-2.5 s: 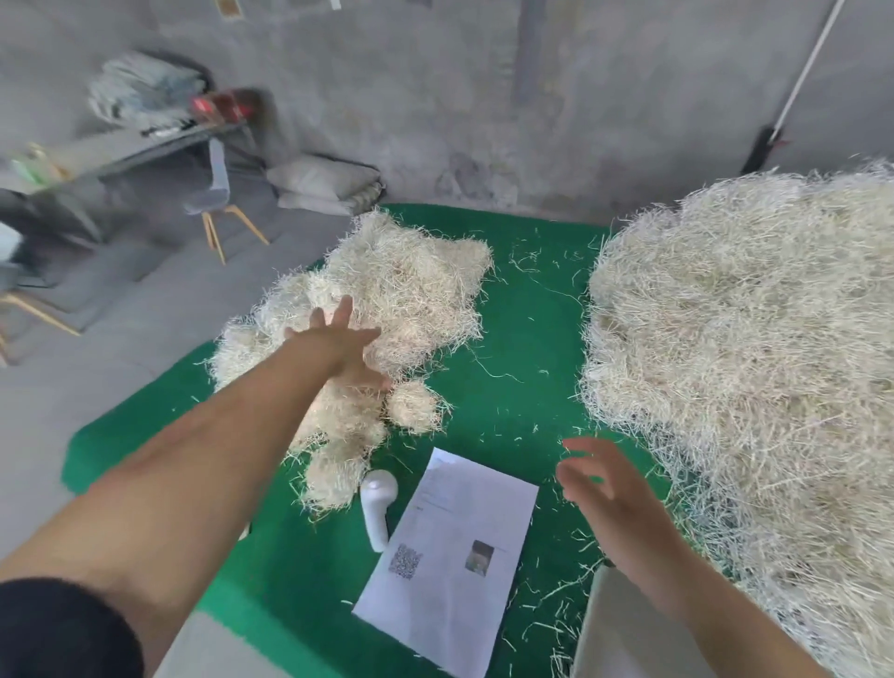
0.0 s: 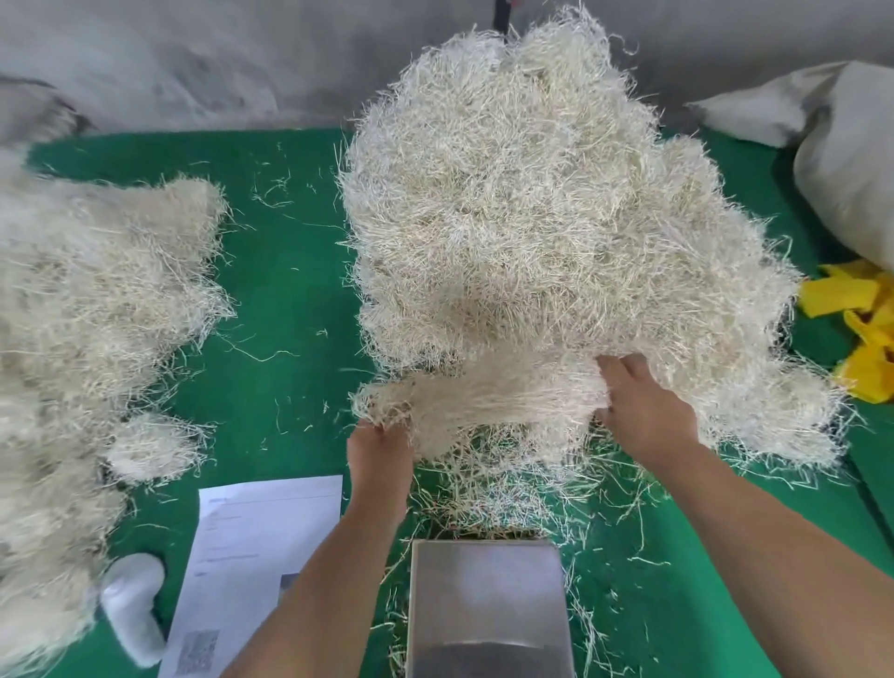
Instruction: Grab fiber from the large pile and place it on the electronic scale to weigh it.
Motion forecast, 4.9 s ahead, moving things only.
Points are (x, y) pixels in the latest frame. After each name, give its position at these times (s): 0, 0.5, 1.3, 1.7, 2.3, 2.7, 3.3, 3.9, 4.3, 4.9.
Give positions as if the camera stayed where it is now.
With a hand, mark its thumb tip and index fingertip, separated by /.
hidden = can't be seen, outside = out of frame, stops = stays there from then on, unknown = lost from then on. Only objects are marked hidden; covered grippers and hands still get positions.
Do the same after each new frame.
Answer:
bundle of pale fiber: (440, 405) (430, 428) (411, 468) (252, 435) (412, 471) (511, 543) (473, 590) (497, 654) stops
right hand: (598, 408)/(601, 357) (594, 450)/(611, 390) (485, 485)/(472, 432) (603, 431)/(599, 415) (525, 461)/(537, 408) (531, 496)/(531, 480) (516, 616)/(502, 558) (524, 630)/(546, 546) (526, 670)/(546, 579) outside/(535, 588)

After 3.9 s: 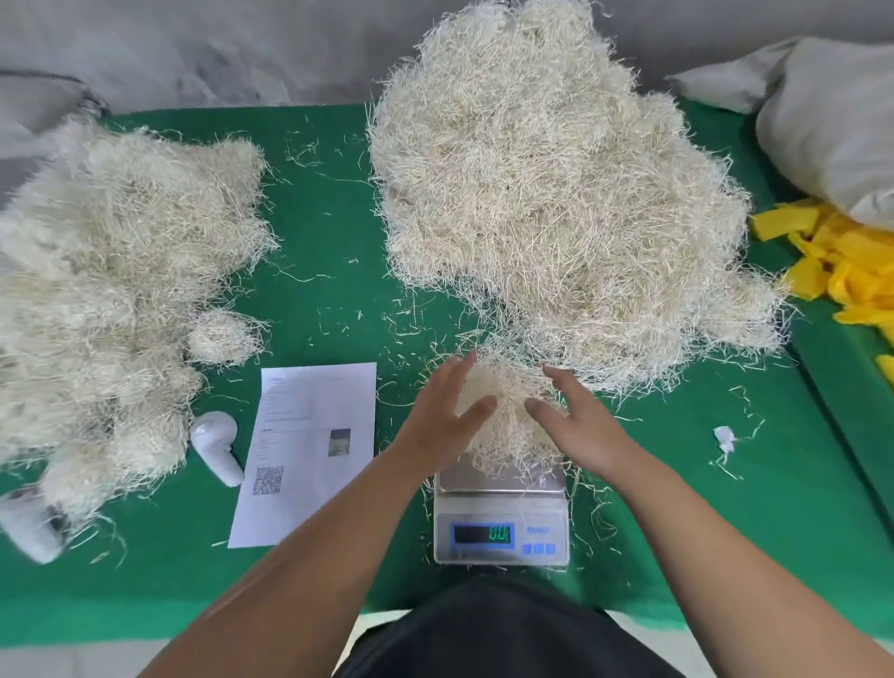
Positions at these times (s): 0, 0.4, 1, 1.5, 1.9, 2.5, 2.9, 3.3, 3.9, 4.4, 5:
bundle of pale fiber: (506, 417) (504, 422) (504, 422) (479, 389) (497, 312) (480, 305) (475, 308) (506, 297) (489, 298) (480, 310) (491, 340)
left hand: (498, 394)/(477, 353) (489, 409)/(467, 363) (497, 417)/(486, 369) (466, 342)/(440, 352) (491, 234)/(486, 258) (425, 237)/(437, 251) (471, 255)/(505, 259) (462, 243)/(451, 255) (488, 228)/(464, 281) (421, 249)/(473, 268) (464, 284)/(459, 296)
right hand: (525, 401)/(541, 362) (527, 422)/(541, 374) (515, 435)/(533, 377) (481, 376)/(489, 347) (482, 256)/(510, 232) (512, 244)/(538, 242) (517, 225)/(524, 240) (528, 224)/(549, 226) (491, 264)/(481, 269) (516, 276)/(511, 272) (509, 266)/(521, 275)

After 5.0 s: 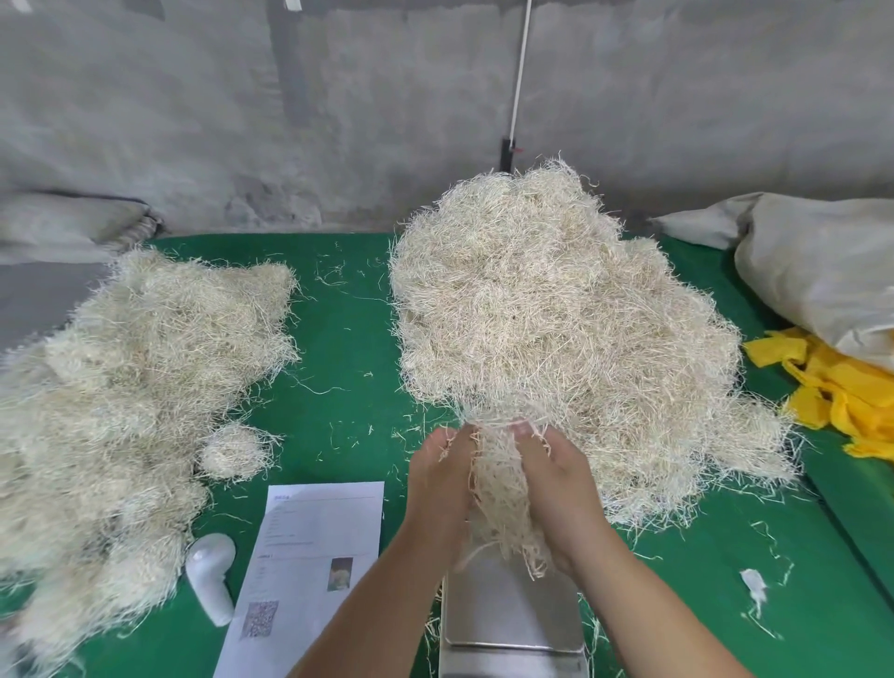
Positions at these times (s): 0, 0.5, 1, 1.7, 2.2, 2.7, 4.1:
bundle of pale fiber: (501, 482) (525, 482) (554, 450) (547, 447) (539, 465) (538, 460) (520, 477)
left hand: (476, 426)/(470, 432) (495, 420)/(453, 418) (528, 389)/(519, 391) (502, 375)/(498, 383) (520, 378)/(478, 387) (517, 386)/(495, 398) (491, 412)/(514, 433)
right hand: (518, 414)/(529, 414) (549, 415)/(562, 419) (601, 387)/(612, 394) (602, 369)/(623, 378) (552, 383)/(554, 393) (559, 387)/(577, 383) (545, 395)/(555, 401)

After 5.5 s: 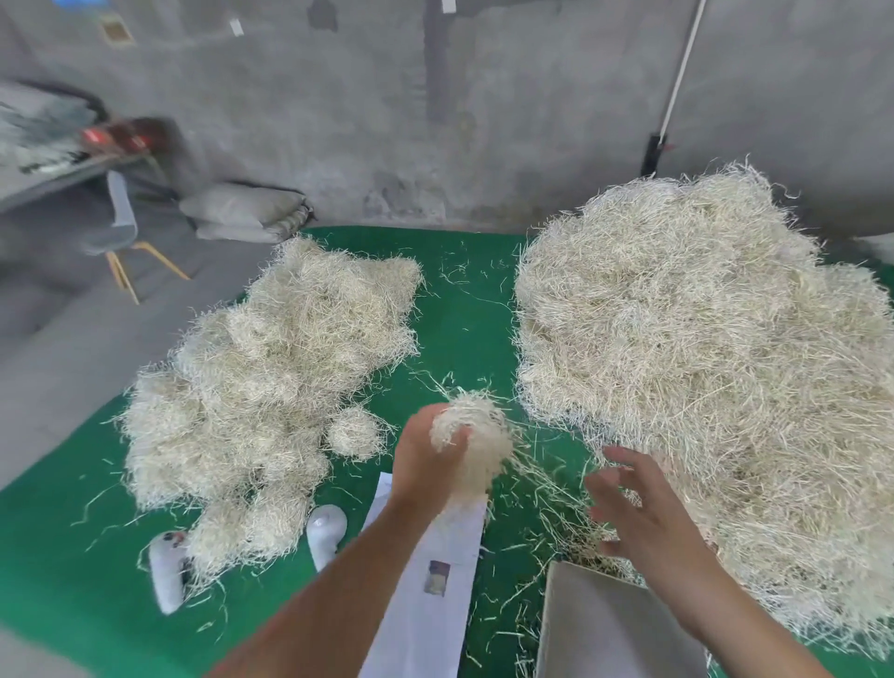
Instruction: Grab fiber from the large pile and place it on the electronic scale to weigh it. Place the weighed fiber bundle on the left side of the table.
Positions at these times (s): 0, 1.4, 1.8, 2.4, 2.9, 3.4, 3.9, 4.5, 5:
bundle of pale fiber: hidden hidden (724, 504) (679, 471) (584, 427) (542, 439) (474, 418) (596, 553) (579, 543)
left hand: (465, 429)/(461, 411) (656, 579)/(664, 542) (749, 547)/(752, 538) (696, 513)/(682, 494) (601, 433)/(591, 438) (528, 471)/(531, 460) (461, 425)/(470, 422) (625, 569)/(604, 567) (597, 550)/(586, 568)
right hand: (594, 477)/(598, 449) (759, 596)/(752, 568) (728, 537)/(730, 528) (746, 469)/(728, 424) (731, 482)/(738, 428) (803, 505)/(818, 468) (837, 559)/(843, 560) (648, 575)/(628, 472) (722, 504)/(705, 467)

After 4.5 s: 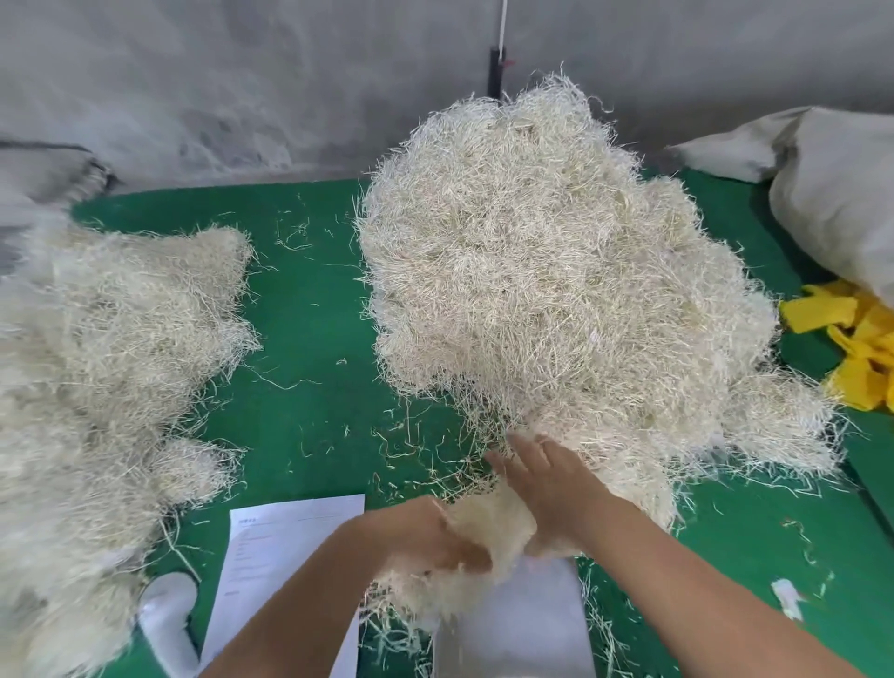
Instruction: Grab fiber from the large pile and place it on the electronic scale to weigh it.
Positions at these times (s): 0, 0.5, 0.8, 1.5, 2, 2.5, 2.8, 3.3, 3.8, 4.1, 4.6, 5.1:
bundle of pale fiber: (468, 545) (437, 565) (351, 541) (413, 447) (495, 519) (361, 481) (418, 468) (525, 530) (490, 606) (502, 632) (517, 631) (517, 631)
left hand: (492, 566)/(476, 560) (457, 564)/(447, 592) (364, 536)/(375, 530) (387, 411)/(411, 404) (490, 544)/(501, 503) (373, 476)/(346, 486) (427, 453)/(430, 441) (479, 521)/(476, 520) (467, 599)/(439, 552) (488, 607)/(502, 596) outside/(488, 592) (500, 676)/(490, 602)
right hand: (523, 542)/(493, 441) (582, 443)/(565, 408) (648, 440)/(648, 407) (519, 491)/(517, 491) (547, 468)/(529, 458) (621, 465)/(633, 441) (619, 455)/(644, 404) (547, 536)/(562, 528) (551, 603)/(568, 566) (514, 672)/(532, 577) outside/(552, 576) outside/(560, 583)

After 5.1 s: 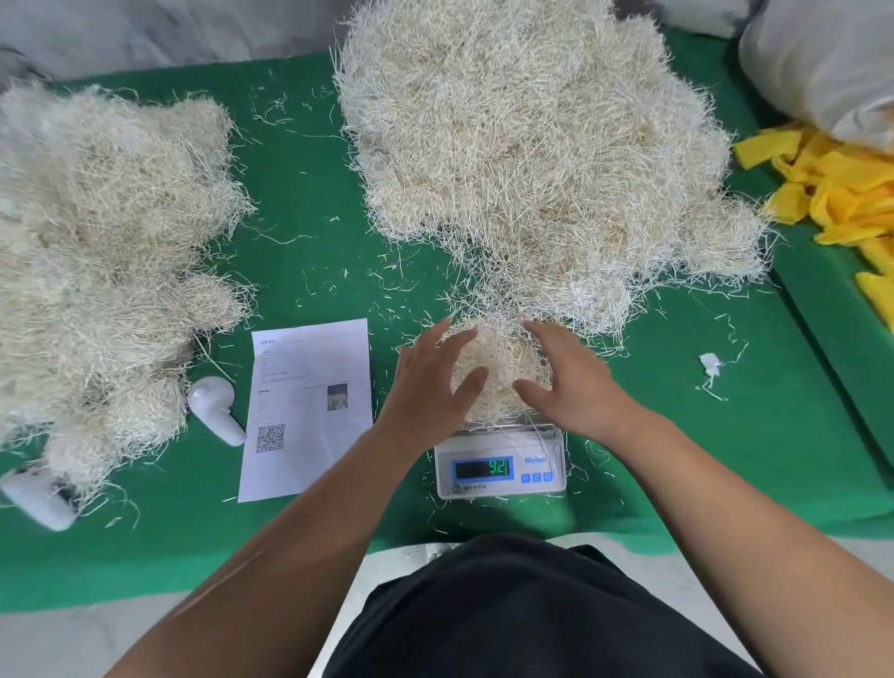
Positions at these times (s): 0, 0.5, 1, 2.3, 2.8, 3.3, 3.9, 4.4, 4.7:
left hand: (483, 366)/(474, 330) (474, 361)/(466, 329) (514, 290)/(504, 240) (449, 227)/(471, 236) (398, 227)/(408, 222) (488, 200)/(500, 215) (458, 329)/(448, 311) (467, 337)/(465, 317) (451, 309)/(433, 277)
right hand: (515, 382)/(528, 318) (561, 328)/(560, 290) (568, 282)/(564, 268) (562, 250)/(550, 225) (536, 224)/(544, 212) (476, 242)/(468, 252) (536, 329)/(548, 305) (498, 341)/(503, 313) (494, 326)/(502, 292)

